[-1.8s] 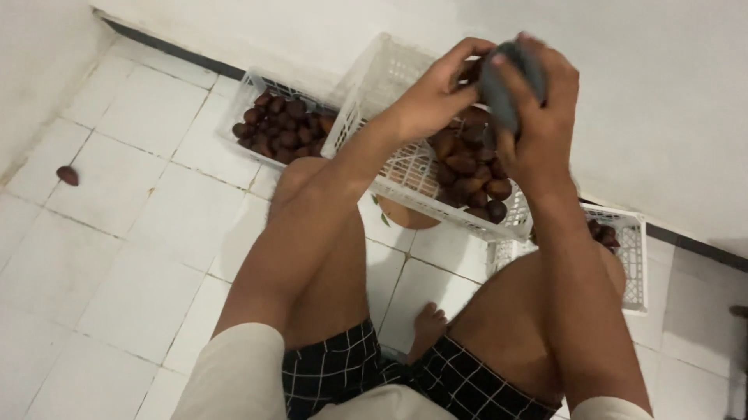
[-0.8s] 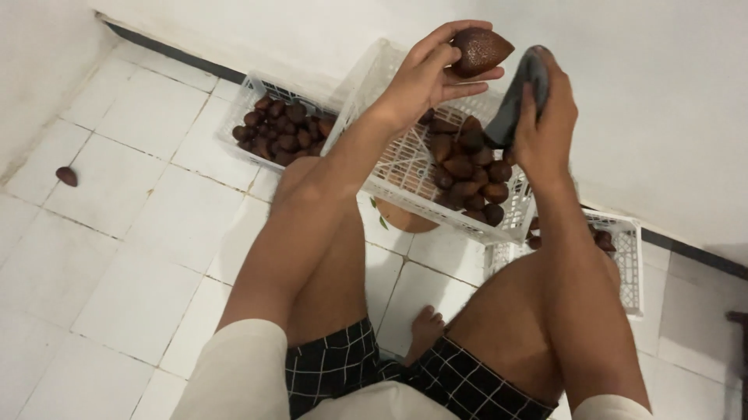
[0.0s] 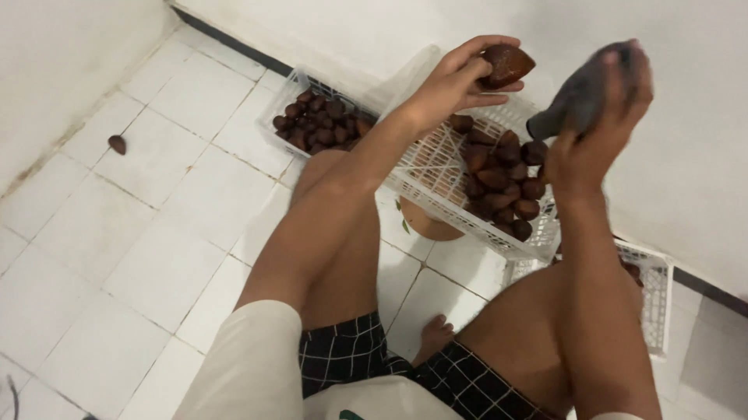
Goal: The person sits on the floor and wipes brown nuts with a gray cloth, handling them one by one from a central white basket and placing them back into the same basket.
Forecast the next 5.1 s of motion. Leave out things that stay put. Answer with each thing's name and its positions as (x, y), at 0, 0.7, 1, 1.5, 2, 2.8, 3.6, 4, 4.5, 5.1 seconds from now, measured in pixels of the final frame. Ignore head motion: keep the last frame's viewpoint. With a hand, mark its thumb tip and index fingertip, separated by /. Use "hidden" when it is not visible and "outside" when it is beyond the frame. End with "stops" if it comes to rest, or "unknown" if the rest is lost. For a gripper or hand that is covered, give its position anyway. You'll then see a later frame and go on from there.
gray cloth: (581, 96) (534, 119) (538, 125) (541, 141) (498, 112) (571, 100) (544, 106) (545, 101) (528, 108) (553, 99)
brown pointed salak fruit: (505, 65) (434, 64) (366, 74) (342, 120) (477, 124) (530, 73) (523, 89) (519, 97) (513, 95) (523, 105)
left hand: (488, 63)/(517, 47) (427, 67)/(444, 45) (360, 72)/(369, 59) (339, 119)/(342, 105) (474, 130)/(481, 110) (521, 91)/(522, 56) (494, 124)/(520, 70) (510, 126)/(517, 68) (510, 113)/(519, 68) (517, 126)/(541, 78)
right hand: (591, 113)/(613, 53) (549, 106)/(547, 75) (549, 115)/(548, 84) (554, 131)/(553, 102) (505, 117)/(496, 84) (615, 89)/(610, 72) (498, 140)/(494, 131) (569, 80)/(548, 69) (544, 93)/(533, 67) (591, 83)/(553, 71)

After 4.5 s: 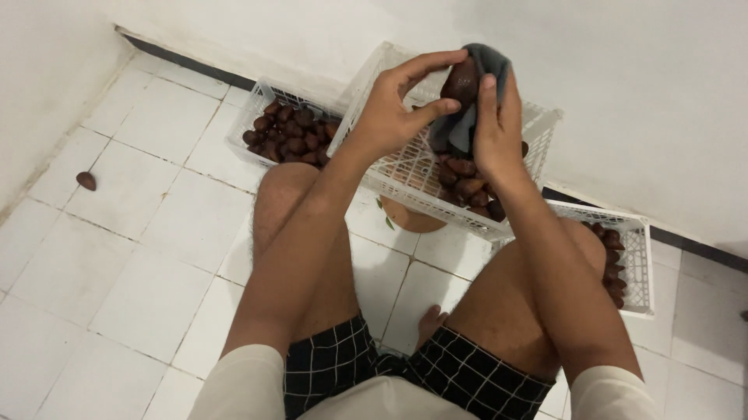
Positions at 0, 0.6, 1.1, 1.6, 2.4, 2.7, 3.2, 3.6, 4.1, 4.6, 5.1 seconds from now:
gray cloth: (479, 93) (502, 81) (515, 75) (522, 84) (459, 143) (418, 191) (460, 164) (501, 137) (565, 96) (560, 92) (567, 78)
brown pointed salak fruit: (462, 83) (473, 91) (487, 73) (475, 84) (281, 41) (283, 147) (300, 163) hidden hidden hidden hidden
left hand: (461, 101)/(463, 56) (470, 112)/(485, 63) (493, 87)/(488, 47) (484, 103)/(478, 56) (276, 53)/(249, 13) (276, 139)/(285, 142) (307, 163)/(295, 163) (318, 153)/(304, 145) (425, 112)/(424, 97) (451, 170)/(459, 155) (463, 170)/(496, 138)
right hand: (490, 77)/(479, 53) (533, 62)/(499, 55) (519, 90)/(524, 39) (511, 97)/(506, 55) (452, 134)/(451, 121) (416, 202)/(405, 173) (427, 205)/(421, 178) (422, 198)/(413, 177) (637, 78)/(601, 64) (577, 64)/(583, 59) (587, 67)/(594, 56)

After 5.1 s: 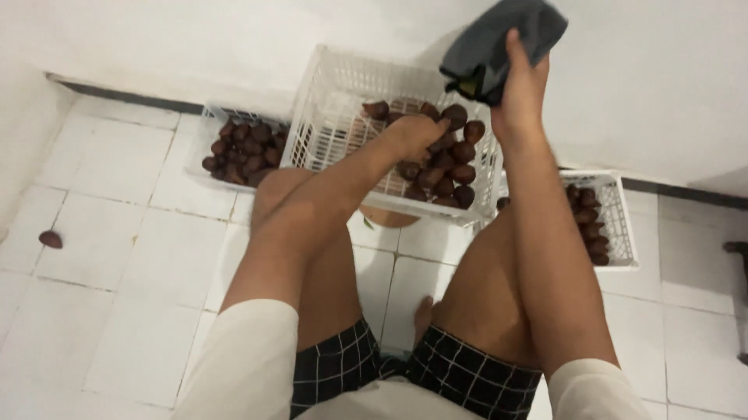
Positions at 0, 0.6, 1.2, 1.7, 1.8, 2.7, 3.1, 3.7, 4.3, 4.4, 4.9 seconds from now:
gray cloth: (500, 49) (438, 60) (413, 69) (433, 62) (407, 82) (397, 121) (424, 112) (445, 112) (435, 112) (438, 117) (446, 102)
brown oval salak fruit: (441, 138) (408, 70) (387, 61) (402, 68) (402, 72) (395, 102) (392, 116) (410, 111) (412, 108) (410, 98) (414, 97)
left hand: (424, 158)/(450, 120) (433, 82)/(442, 50) (397, 82)/(401, 49) (405, 90)/(409, 60) (415, 94)/(418, 69) (402, 141)/(401, 117) (422, 131)/(417, 100) (422, 128)/(421, 95) (429, 128)/(411, 95) (423, 118)/(404, 86) (419, 118)/(411, 76)
right hand: (515, 35)/(522, 21) (450, 80)/(433, 37) (428, 86)/(409, 37) (440, 77)/(423, 41) (401, 111)/(381, 86) (405, 165)/(382, 120) (433, 119)/(409, 93) (464, 123)/(438, 88) (454, 125)/(426, 83) (453, 109)/(439, 78) (462, 104)/(447, 65)

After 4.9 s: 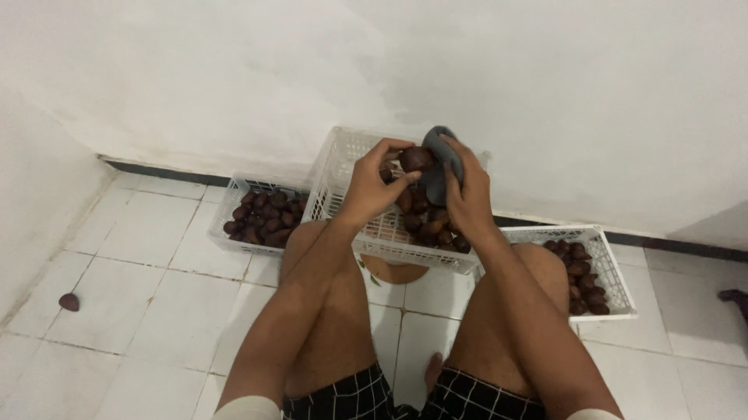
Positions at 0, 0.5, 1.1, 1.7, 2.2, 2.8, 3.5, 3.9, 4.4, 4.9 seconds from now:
gray cloth: (441, 161) (435, 152) (440, 153) (416, 170) (421, 178) (407, 213) (406, 244) (403, 244) (401, 241) (398, 239)
brown oval salak fruit: (416, 159) (406, 161) (401, 155) (377, 164) (370, 178) (296, 177) (195, 279) (240, 250) (290, 221) hidden
left hand: (421, 174)/(413, 144) (415, 172)/(409, 151) (407, 169)/(395, 148) (361, 153)/(381, 163) (371, 190)/(362, 169) (295, 184)/(285, 169) (207, 281)/(199, 271) (252, 253)/(243, 249) (299, 226)/(288, 218) (310, 241)/(300, 236)
right hand: (453, 163)/(440, 135) (437, 171)/(418, 150) (457, 153)/(449, 131) (432, 171)/(410, 145) (439, 161)/(443, 157) (426, 217)/(396, 195) (410, 256)/(397, 232) (406, 254)/(391, 230) (405, 252)/(390, 229) (402, 249)/(386, 227)

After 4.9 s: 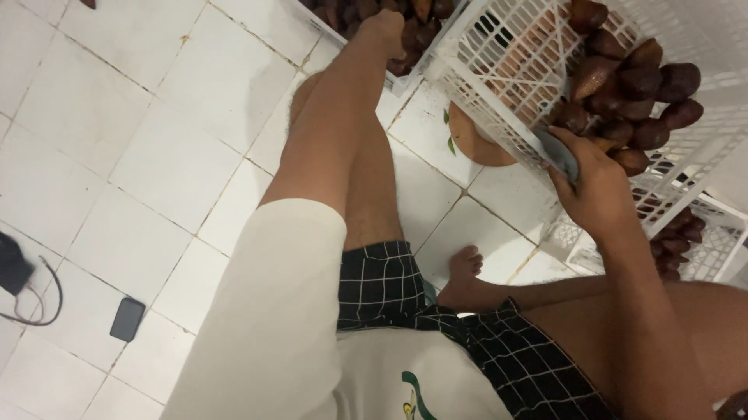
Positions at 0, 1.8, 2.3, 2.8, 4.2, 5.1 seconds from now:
gray cloth: (557, 154) hidden hidden hidden outside (723, 139)
left hand: (402, 58)/(392, 43) (564, 121)/(577, 97) (587, 105)/(617, 87) outside outside (701, 137)/(676, 80)

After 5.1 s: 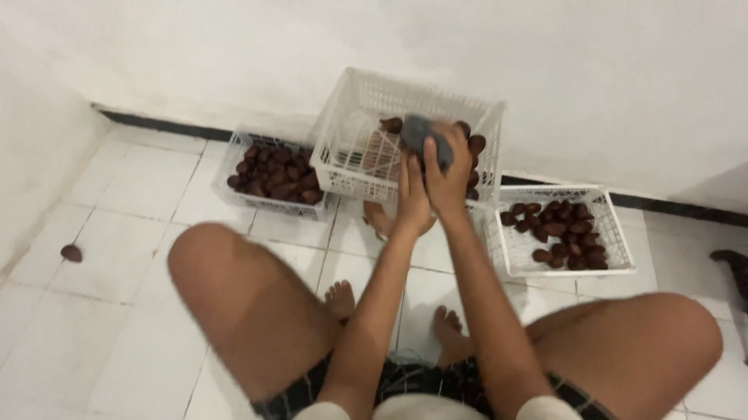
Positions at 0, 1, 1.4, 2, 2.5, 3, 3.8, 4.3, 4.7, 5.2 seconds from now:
gray cloth: (425, 140) (459, 144) (460, 158) (466, 148) (462, 152) (441, 134) (438, 141) (418, 154) (430, 159) (437, 144)
brown oval salak fruit: hidden (428, 140) (433, 145) (441, 144) (440, 141) (409, 150) (403, 140) (399, 158) (406, 160) (408, 155)
left hand: (416, 144)/(408, 132) (440, 147)/(426, 128) (445, 151)/(440, 129) (452, 158)/(446, 137) (449, 160)/(438, 126) (421, 159)/(414, 125) (394, 145)/(396, 126) (387, 135)/(395, 131) (394, 139)/(391, 135) (420, 157)/(418, 136)
right hand: (427, 137)/(427, 126) (467, 141)/(466, 121) (444, 160)/(470, 125) (460, 162)/(469, 133) (452, 156)/(463, 128) (428, 157)/(435, 131) (439, 144)/(443, 115) (416, 154)/(421, 131) (435, 148)/(432, 128) (438, 159)/(436, 131)

